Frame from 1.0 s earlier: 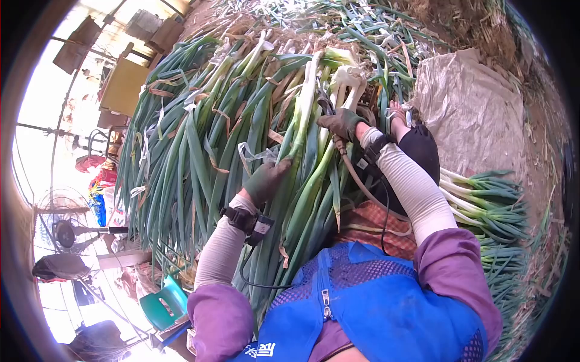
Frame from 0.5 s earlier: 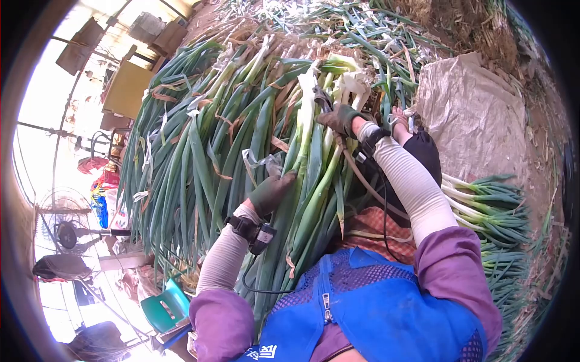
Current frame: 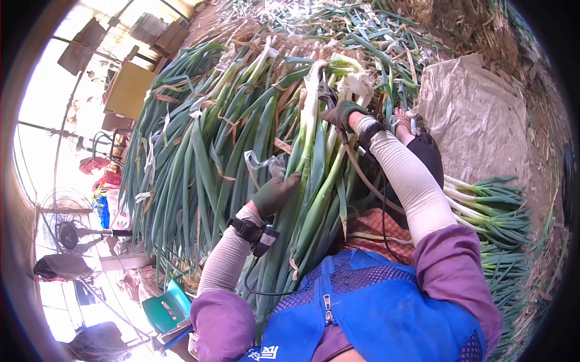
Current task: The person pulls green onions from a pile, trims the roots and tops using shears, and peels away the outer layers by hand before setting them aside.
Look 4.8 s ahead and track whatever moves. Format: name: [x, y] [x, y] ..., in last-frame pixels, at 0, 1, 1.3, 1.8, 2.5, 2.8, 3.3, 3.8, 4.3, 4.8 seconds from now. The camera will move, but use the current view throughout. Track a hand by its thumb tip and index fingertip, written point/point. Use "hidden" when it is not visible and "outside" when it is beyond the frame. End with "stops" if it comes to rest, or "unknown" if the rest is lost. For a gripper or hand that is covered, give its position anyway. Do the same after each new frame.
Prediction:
metal trimming tool with hose: [330, 100] [345, 155] [344, 155] [345, 157] [345, 176] [345, 184] [335, 173] [338, 157] [344, 132] [349, 120]
slender green onion: [303, 166] [290, 156] stops
thick green onion: [264, 136] [264, 136] [261, 134] [214, 106] [289, 198] [291, 180] [292, 188] [301, 176] [304, 176] [308, 175]
left hand: [296, 179]/[295, 186] [275, 142]/[259, 135] [265, 148]/[256, 138] [223, 111]/[214, 108] [289, 198]/[284, 190] [296, 171]/[288, 169] [287, 160]/[289, 164] [296, 168]/[296, 172] [307, 170]/[303, 180] [311, 172]/[299, 178]
right hand: [320, 119]/[337, 125] [343, 180]/[354, 172] [343, 182]/[354, 173] [342, 181]/[352, 174] [343, 202]/[352, 197] [342, 215]/[356, 208] [330, 199]/[344, 191] [333, 181]/[346, 180] [334, 146]/[348, 152] [337, 134]/[346, 146]

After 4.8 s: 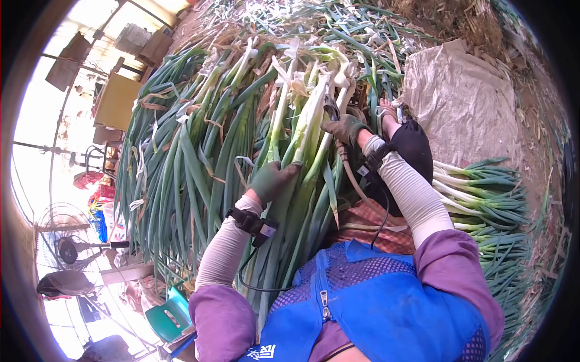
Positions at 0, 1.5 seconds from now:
metal trimming tool with hose: [332, 112] [335, 146]
left hand: [297, 166]/[287, 173] [203, 179]/[208, 167]
right hand: [321, 127]/[331, 138] [331, 162]/[336, 166]

